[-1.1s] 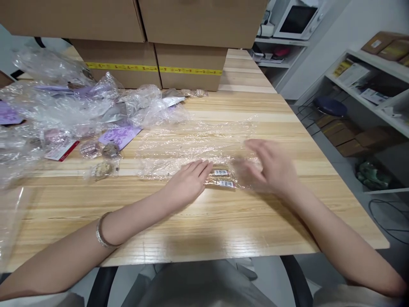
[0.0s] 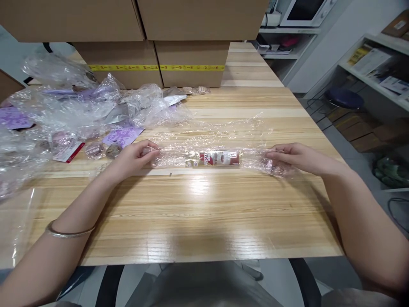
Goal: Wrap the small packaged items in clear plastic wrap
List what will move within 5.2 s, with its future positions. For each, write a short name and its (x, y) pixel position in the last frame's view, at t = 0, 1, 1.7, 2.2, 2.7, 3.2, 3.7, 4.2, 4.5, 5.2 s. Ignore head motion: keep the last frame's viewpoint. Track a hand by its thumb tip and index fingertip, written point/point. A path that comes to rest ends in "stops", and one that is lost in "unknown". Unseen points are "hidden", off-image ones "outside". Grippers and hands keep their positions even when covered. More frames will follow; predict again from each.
gold and red stick sachets: (213, 159) (220, 154) (218, 161) (215, 176) (219, 176) (220, 177) (220, 174) stops
clear plastic wrap sheet: (211, 148) (216, 147) (218, 153) (214, 172) (214, 170) (215, 172) (215, 168) stops
left hand: (161, 153)/(159, 152) (163, 153)/(162, 156) (183, 169)/(194, 159) (170, 165)/(173, 163) (208, 184)/(222, 173) (205, 181)/(222, 175) stops
right hand: (265, 154)/(270, 164) (263, 152)/(256, 153) (255, 176)/(241, 159) (249, 173)/(247, 173) (221, 159)/(225, 162) (209, 160)/(211, 160) (206, 144)/(213, 151) (215, 150)/(225, 157) (223, 149)/(227, 152) (218, 148)/(225, 151)

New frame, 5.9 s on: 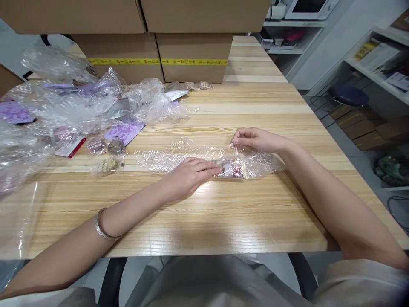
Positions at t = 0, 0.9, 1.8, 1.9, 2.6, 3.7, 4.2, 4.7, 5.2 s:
gold and red stick sachets: (222, 169) (217, 155) (211, 150) (211, 150) (226, 152) (216, 152) (218, 152) (243, 128) (246, 106)
clear plastic wrap sheet: (216, 162) (217, 155) (215, 151) (215, 151) (236, 153) (216, 150) (218, 152) (243, 128) (246, 106)
left hand: (208, 178)/(224, 171) (176, 149)/(173, 142) (165, 144)/(174, 129) (169, 142)/(176, 125) (214, 159)/(218, 147) (219, 164)/(225, 149) (213, 165)/(220, 145) (191, 127)/(189, 119) (178, 126)/(183, 118)
right hand: (231, 140)/(235, 145) (255, 152)/(260, 152) (217, 176)/(216, 152) (217, 177)/(217, 153) (235, 180)/(260, 178) (218, 169)/(215, 146) (231, 169)/(219, 145) (252, 131)/(257, 130) (249, 123)/(246, 118)

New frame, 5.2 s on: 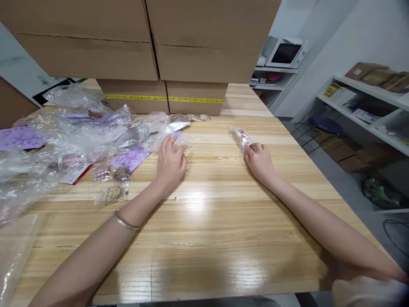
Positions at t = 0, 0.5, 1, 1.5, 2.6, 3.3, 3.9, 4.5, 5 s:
gold and red stick sachets: (243, 140) (228, 109) (231, 117) (231, 117) (231, 117) (231, 117) (231, 117) hidden hidden
clear plastic wrap sheet: (243, 140) (228, 109) (231, 117) (231, 117) (231, 117) (231, 117) (231, 117) hidden hidden
clear plastic wrap sheet: (167, 139) (168, 141) (189, 158) (196, 160) (227, 146) (205, 166) (197, 163) (223, 195) (245, 172)
small brown snack packet: hidden hidden hidden hidden (224, 181) (224, 181) (221, 183) (262, 153) (278, 138)
left hand: (183, 156)/(188, 148) (182, 159)/(185, 150) (213, 181)/(223, 169) (195, 170)/(184, 142) unknown
right hand: (246, 153)/(243, 148) (222, 122)/(224, 112) (225, 152)/(213, 148) (216, 154)/(213, 157) (307, 103)/(248, 116) (246, 188)/(237, 172) (215, 184)/(213, 164) (256, 154)/(257, 157) (269, 146)/(261, 136)

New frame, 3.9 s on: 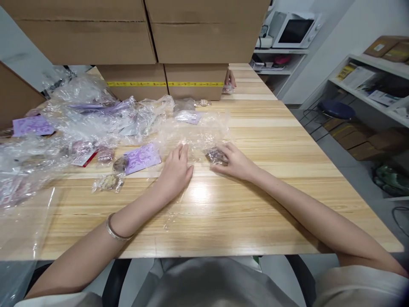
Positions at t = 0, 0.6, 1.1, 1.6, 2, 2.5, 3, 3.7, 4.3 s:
clear plastic wrap sheet: (195, 143) (220, 171) (243, 151) (228, 169) (217, 175) (218, 177) (223, 175) (225, 180) (222, 182)
small brown snack packet: (216, 156) (259, 129) (271, 108) (239, 134) (217, 153) (216, 162) (228, 156) (218, 163) (209, 160)
left hand: (191, 164)/(189, 146) (241, 210)/(236, 205) (189, 123)/(191, 118) (179, 169)/(184, 153) (176, 133)/(178, 140) (188, 141)/(185, 142) (218, 178)/(208, 171) (207, 199)/(204, 208) (209, 209)/(215, 206)
right hand: (213, 164)/(212, 145) (255, 134)/(256, 138) (266, 122)/(258, 114) unknown

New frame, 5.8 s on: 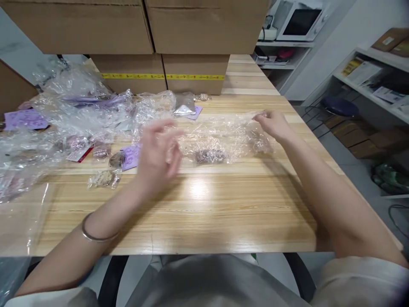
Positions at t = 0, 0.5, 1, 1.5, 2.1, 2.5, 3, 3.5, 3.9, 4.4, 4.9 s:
clear plastic wrap sheet: (217, 141) (212, 139) (210, 139) (214, 143) (216, 150) (219, 149) (216, 150) (217, 150) (215, 154) (214, 154) (241, 149)
small brown snack packet: (210, 157) (211, 154) (209, 153) (211, 154) (223, 160) (222, 157) (222, 151) (219, 151) (217, 155) (215, 155) (222, 156)
left hand: (176, 146)/(182, 132) (210, 168)/(207, 146) (181, 164)/(181, 145) (160, 152)/(164, 148) (165, 147)/(161, 150) (180, 168)/(188, 156) (162, 145)/(160, 149) (177, 163)/(184, 155) (170, 149)/(174, 148) (190, 173)/(184, 169) (228, 169)/(224, 152)
right hand: (255, 116)/(253, 118) (217, 163)/(210, 138) (235, 160)/(232, 138) (249, 161)/(241, 158) (260, 149)/(265, 151) (251, 169)/(241, 154) (263, 147)/(259, 149) (252, 163)/(245, 154) (253, 149)/(249, 148) (215, 176)/(207, 154) (221, 173)/(211, 163)

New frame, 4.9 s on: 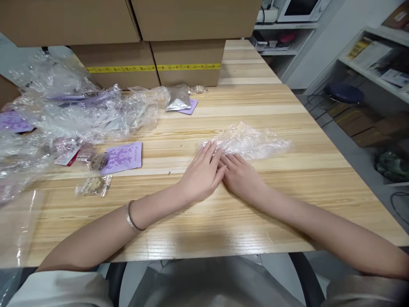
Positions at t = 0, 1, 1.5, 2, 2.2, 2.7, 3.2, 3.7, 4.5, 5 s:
clear plastic wrap sheet: (240, 145) (218, 147) (222, 150) (220, 155) (220, 155) (219, 148) (236, 91) (224, 76) (222, 71) (222, 71)
small brown snack packet: (220, 153) (218, 154) (222, 153) (220, 156) (220, 155) (219, 148) (236, 91) (224, 76) (222, 72) (222, 72)
clear plastic wrap sheet: (146, 106) (146, 106) (146, 106) (146, 106) (146, 106) (146, 106) (146, 106) (146, 106) (192, 136) (216, 141)
left hand: (225, 168)/(222, 149) (223, 172)/(226, 157) (227, 157)/(225, 140) (211, 154)/(223, 151) (206, 166)/(221, 154) (201, 137)/(202, 139) (192, 135)/(191, 129) (180, 131)/(182, 122) (214, 173)/(232, 161) (180, 141)/(173, 128)
right hand: (219, 172)/(208, 162) (239, 153)/(220, 138) (230, 155)/(220, 154) (234, 153)/(218, 148) (239, 164)/(223, 151) (231, 147)/(232, 147) (241, 89)/(250, 87) (218, 92)/(235, 80) (230, 144)/(216, 143) (250, 129)/(237, 124)

